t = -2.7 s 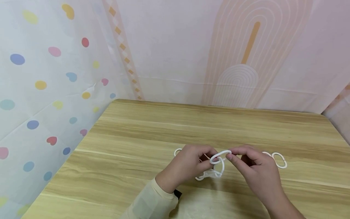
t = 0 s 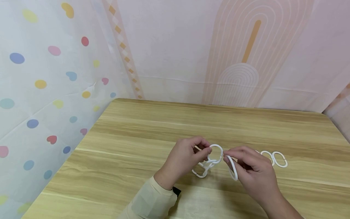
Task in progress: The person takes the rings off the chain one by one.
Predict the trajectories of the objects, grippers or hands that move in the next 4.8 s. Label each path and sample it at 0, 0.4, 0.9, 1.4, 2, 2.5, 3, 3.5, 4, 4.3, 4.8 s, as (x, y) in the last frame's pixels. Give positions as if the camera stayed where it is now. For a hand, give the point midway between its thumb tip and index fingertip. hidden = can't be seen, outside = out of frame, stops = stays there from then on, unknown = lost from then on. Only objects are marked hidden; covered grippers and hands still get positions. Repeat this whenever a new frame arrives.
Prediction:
white plastic ring: (232, 168) (232, 165) (240, 158) (245, 154) (257, 149) (263, 149) (271, 150) (282, 150) (288, 153) (291, 155) (293, 158)
right hand: (215, 157) (218, 156) (225, 148) (232, 145) (245, 140) (251, 140) (259, 142) (270, 142) (275, 145) (279, 148) (282, 150)

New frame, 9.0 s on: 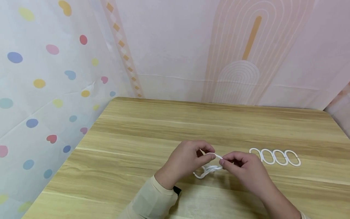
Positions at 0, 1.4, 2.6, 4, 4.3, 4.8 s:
white plastic ring: (214, 160) (220, 151) (224, 147) (229, 143) (230, 144) (233, 143)
right hand: (212, 161) (218, 154) (220, 151) (227, 147) stops

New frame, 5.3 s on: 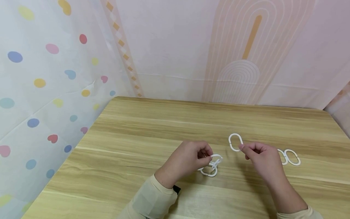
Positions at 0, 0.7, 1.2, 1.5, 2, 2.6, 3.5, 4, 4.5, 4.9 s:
white plastic ring: (236, 142) (238, 149) (240, 153) (241, 154) (240, 154) (244, 154) stops
right hand: (232, 148) (235, 154) (238, 156) (240, 158) (239, 160) (232, 160) (224, 156) (215, 159) (210, 162) (209, 161)

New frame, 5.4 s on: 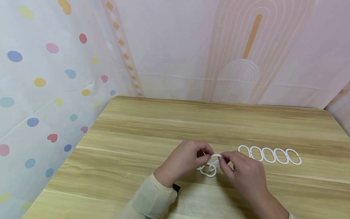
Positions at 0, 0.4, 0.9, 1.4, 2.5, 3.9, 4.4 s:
white plastic ring: (215, 159) (215, 158) (217, 161) (219, 160) (222, 161) stops

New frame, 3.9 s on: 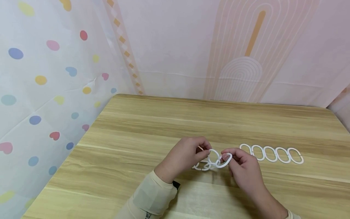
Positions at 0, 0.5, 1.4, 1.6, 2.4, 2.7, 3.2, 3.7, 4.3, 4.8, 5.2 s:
white plastic ring: (224, 161) (225, 160) (225, 159) (228, 158) (237, 155) (238, 158) (239, 163) (244, 168) (247, 168) stops
right hand: (213, 154) (214, 153) (214, 150) (216, 147) (226, 146) (227, 149) (230, 156) (234, 162) (239, 162) (237, 160) (227, 155)

